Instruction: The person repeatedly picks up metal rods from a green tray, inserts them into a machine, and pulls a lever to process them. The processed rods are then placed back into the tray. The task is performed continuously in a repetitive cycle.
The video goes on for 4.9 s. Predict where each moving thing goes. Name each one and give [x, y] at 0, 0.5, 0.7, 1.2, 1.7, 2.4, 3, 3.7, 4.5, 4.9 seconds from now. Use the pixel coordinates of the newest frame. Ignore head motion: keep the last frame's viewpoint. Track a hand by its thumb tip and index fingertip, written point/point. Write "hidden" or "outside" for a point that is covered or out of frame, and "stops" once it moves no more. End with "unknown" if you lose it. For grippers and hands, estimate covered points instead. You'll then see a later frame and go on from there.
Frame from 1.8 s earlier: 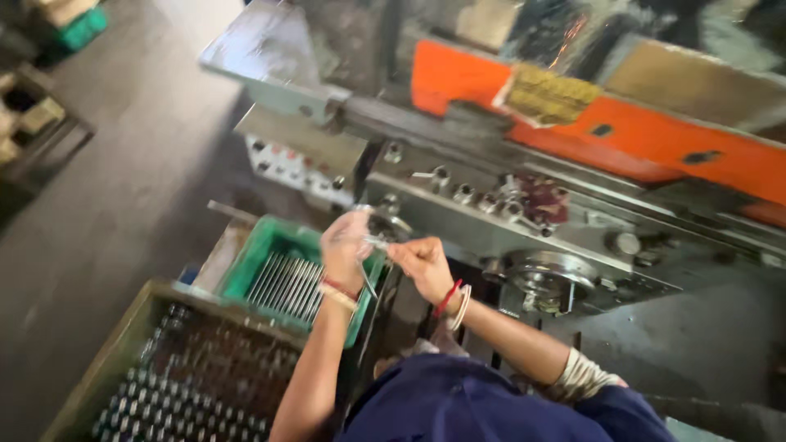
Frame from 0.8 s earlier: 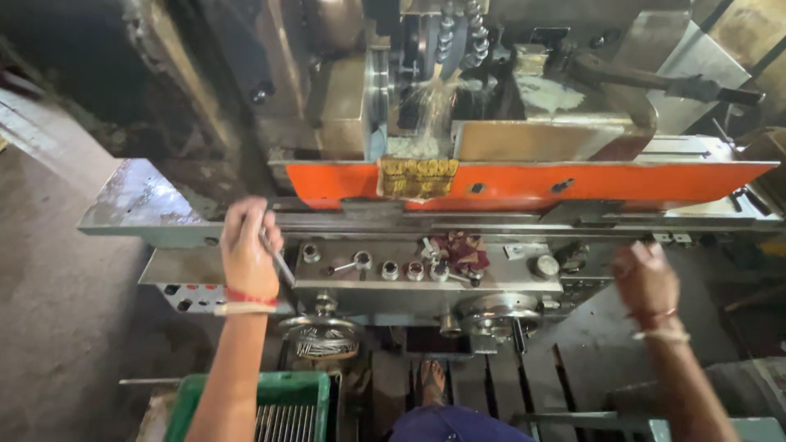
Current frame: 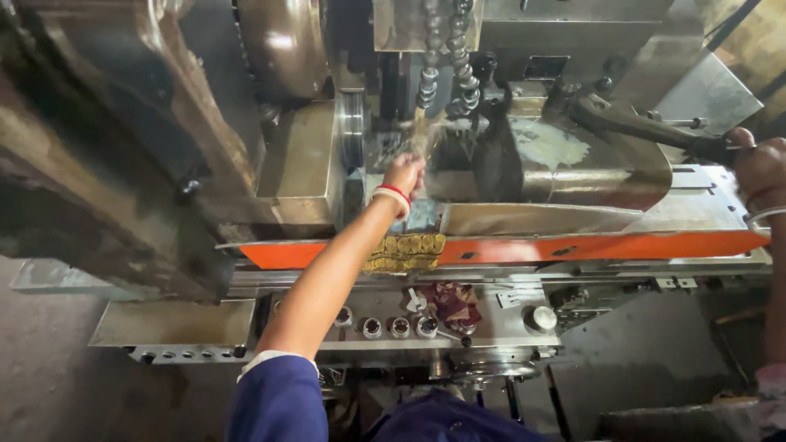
steel rod: [367, 251] [415, 200] [430, 184] [446, 173] [439, 167] [441, 166] [442, 162] [419, 127] [424, 127] [425, 126]
steel rod: [418, 124] [418, 124] [418, 124] [428, 123] [432, 122] [426, 124] [402, 138] [423, 131] stops
metal drive dog clamp: hidden hidden [391, 128] [394, 127] [395, 126] [394, 126] [385, 141] [389, 148] stops
left hand: [425, 158]/[423, 158] [440, 161]/[440, 162] [431, 118]/[432, 126] [420, 111]/[428, 124] [417, 108]/[426, 126] [399, 110]/[410, 121] [419, 124]/[422, 131] [392, 118]/[401, 115] [391, 117]/[401, 113] [391, 122]/[396, 118]
right hand: [718, 138]/[734, 152] [717, 140]/[730, 158] [718, 136]/[730, 156] [722, 139]/[733, 162] [726, 137]/[735, 163] [729, 156]/[739, 186] [724, 147]/[732, 182] [728, 166]/[740, 204] [728, 173]/[756, 197] [738, 164]/[764, 170]

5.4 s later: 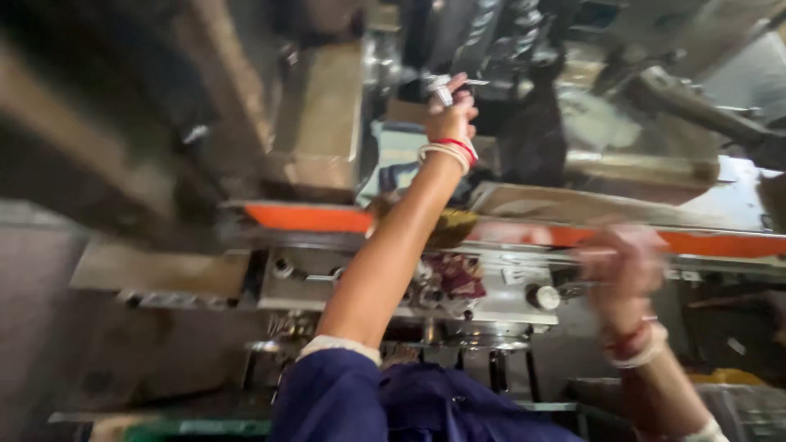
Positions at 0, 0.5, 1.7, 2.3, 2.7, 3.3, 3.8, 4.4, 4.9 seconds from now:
steel rod: [445, 96] hidden hidden outside outside hidden hidden hidden hidden
metal drive dog clamp: [436, 85] [229, 283] [214, 421] outside outside outside hidden hidden outside
small metal key wrench: hidden hidden [242, 391] hidden hidden hidden outside outside hidden
left hand: [470, 94]/[463, 76] [243, 274]/[239, 271] [207, 407]/[212, 423] outside outside outside outside outside outside
right hand: [580, 235]/[583, 221] [311, 296]/[308, 264] [254, 390]/[260, 408] outside outside outside outside outside outside

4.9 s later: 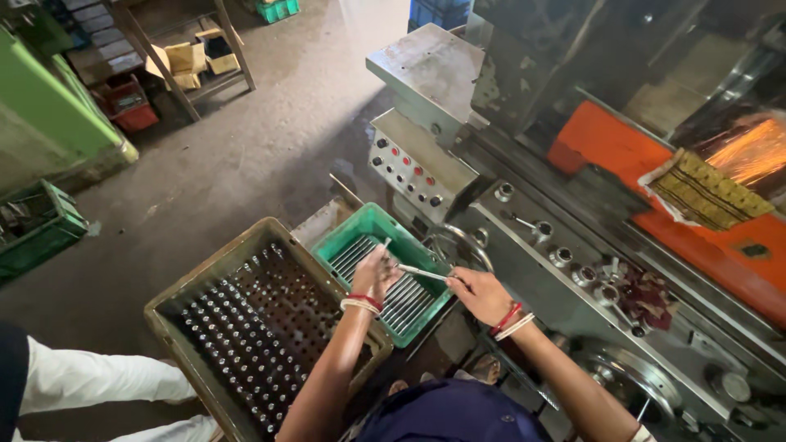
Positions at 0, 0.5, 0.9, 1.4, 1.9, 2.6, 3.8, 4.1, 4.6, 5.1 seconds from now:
steel rod: [424, 273] [455, 291] [442, 306] [423, 326] [396, 316] [371, 307] [741, 161] [736, 197] [764, 182] [768, 182]
metal drive dog clamp: [384, 249] [440, 254] [443, 269] [452, 277] [451, 272] [359, 283] hidden hidden hidden hidden
small metal key wrench: hidden hidden hidden [513, 265] [469, 298] hidden hidden hidden hidden hidden
left hand: [380, 247]/[387, 257] [435, 242]/[440, 247] [465, 260]/[456, 272] [469, 275]/[458, 290] [475, 263]/[463, 285] [360, 264]/[364, 271] outside outside outside outside
right hand: [449, 283]/[454, 286] [461, 303]/[473, 296] [489, 305]/[490, 304] [490, 310]/[486, 297] [468, 313]/[489, 338] [579, 425]/outside outside outside outside outside

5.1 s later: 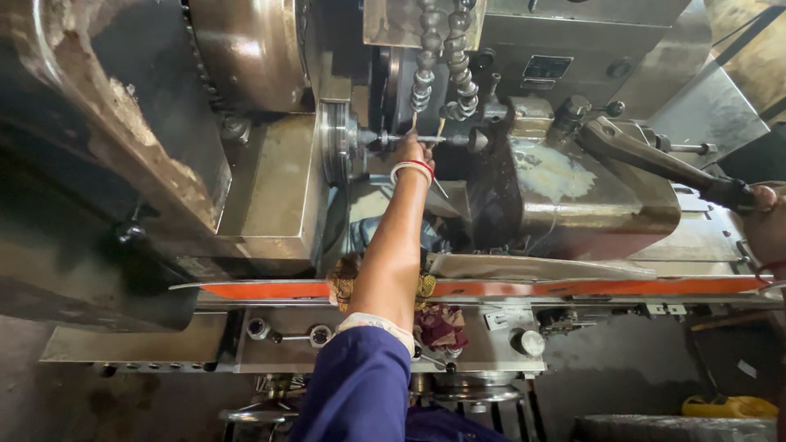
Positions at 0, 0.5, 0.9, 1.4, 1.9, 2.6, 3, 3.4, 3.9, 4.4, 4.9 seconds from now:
steel rod: [420, 138] [419, 138] [418, 137] [418, 138] [436, 172] [404, 153] [403, 150] [405, 150] [427, 172] [164, 371] outside
steel rod: [438, 185] [438, 184] [433, 183] [432, 183] [425, 168] [414, 148] [418, 140] [419, 138] [412, 143] [412, 143] hidden
metal drive dog clamp: [383, 138] [384, 137] [385, 134] [385, 136] [380, 144] [373, 155] [374, 158] [375, 158] [392, 151] [180, 333] outside
metal drive dog clamp: hidden hidden hidden hidden hidden [384, 137] [386, 137] [387, 138] [365, 157] [324, 192] hidden
long black-handled lever: [671, 167] [674, 165] [673, 168] [672, 165] [673, 162] [675, 160] [681, 160] [669, 166] [646, 170] hidden hidden
small ball-knob control lever: [293, 336] [293, 336] [293, 336] [293, 336] [293, 336] [293, 336] [293, 336] [293, 336] [293, 336] [295, 340] [289, 356]
left hand: [411, 119]/[419, 134] [410, 118]/[420, 141] [405, 117]/[419, 126] [391, 119]/[403, 131] [405, 132]/[421, 140] [388, 130]/[386, 131] [386, 131]/[388, 130] [384, 128]/[389, 127] [424, 143]/[418, 128] [194, 336]/[178, 332] outside
right hand: [734, 191]/[738, 201] [734, 195]/[737, 205] [736, 195]/[736, 207] [736, 197]/[735, 210] [732, 196]/[736, 205] [735, 190]/[749, 192] [745, 202]/[764, 197] [742, 210]/[769, 197] [657, 293]/[638, 286] [300, 367]/[284, 341] [223, 441]/[232, 435]

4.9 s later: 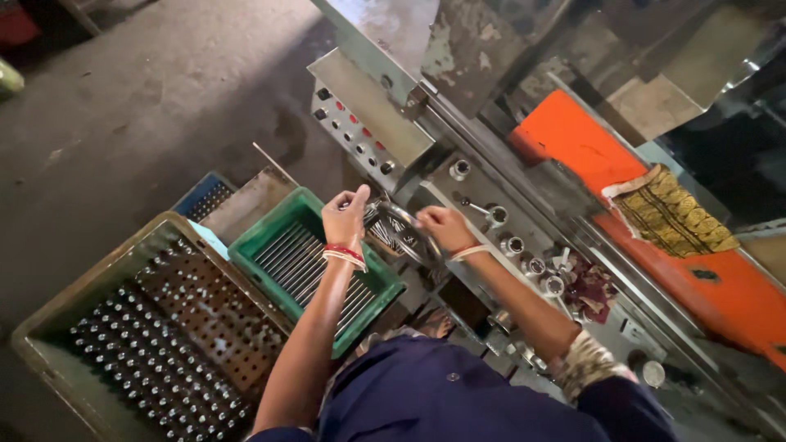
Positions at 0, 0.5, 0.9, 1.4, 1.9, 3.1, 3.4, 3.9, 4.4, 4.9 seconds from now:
steel rod: [446, 195] [370, 251] [318, 290] [299, 273] [308, 271] hidden hidden hidden hidden hidden
metal drive dog clamp: [346, 203] [349, 220] [346, 238] [231, 274] [202, 337] hidden hidden hidden hidden hidden
small metal key wrench: hidden hidden hidden hidden hidden [347, 275] [389, 288] [378, 294] [394, 300] [385, 288]
left hand: [363, 186]/[363, 203] [359, 203]/[352, 219] [350, 226]/[346, 241] [223, 251]/[237, 263] [204, 319]/[209, 330] [185, 258]/[174, 261] [176, 240]/[185, 244] [180, 242]/[182, 242] [185, 247]/[188, 245] [204, 243]/[201, 238]
right hand: [418, 216]/[419, 219] [383, 214]/[384, 233] [359, 248]/[365, 250] [321, 274]/[320, 270] [317, 268]/[308, 270] [338, 283]/[339, 274] [380, 293]/[381, 285] [372, 299]/[373, 291] [387, 305]/[387, 297] [369, 294]/[369, 285]

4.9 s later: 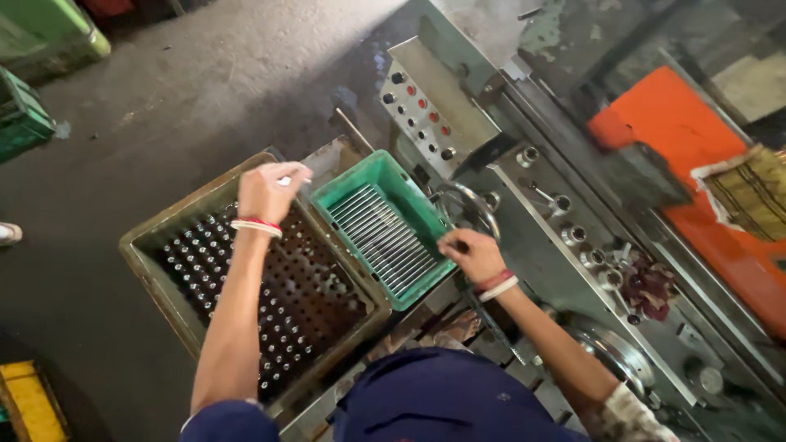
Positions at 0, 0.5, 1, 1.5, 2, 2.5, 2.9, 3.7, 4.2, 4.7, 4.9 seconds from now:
steel rod: [292, 180] [438, 238] [479, 268] hidden hidden hidden [445, 260] outside outside outside outside
metal drive dog clamp: hidden [399, 214] [469, 235] [466, 254] [478, 283] [479, 278] [457, 217] hidden hidden hidden hidden
small metal key wrench: [457, 246] hidden hidden hidden [548, 277] [485, 312] [568, 314] hidden hidden hidden hidden
left hand: [308, 172]/[304, 168] [398, 196]/[403, 216] [469, 224]/[475, 230] [496, 248]/[484, 259] [497, 273]/[477, 287] [506, 281]/[485, 296] [457, 202]/[461, 216] outside outside outside outside
right hand: [441, 249]/[442, 241] [455, 258]/[456, 262] [480, 284]/[494, 283] [506, 300]/[508, 295] [514, 322]/[514, 307] [480, 327]/[508, 347] [556, 305]/[577, 326] outside outside outside outside

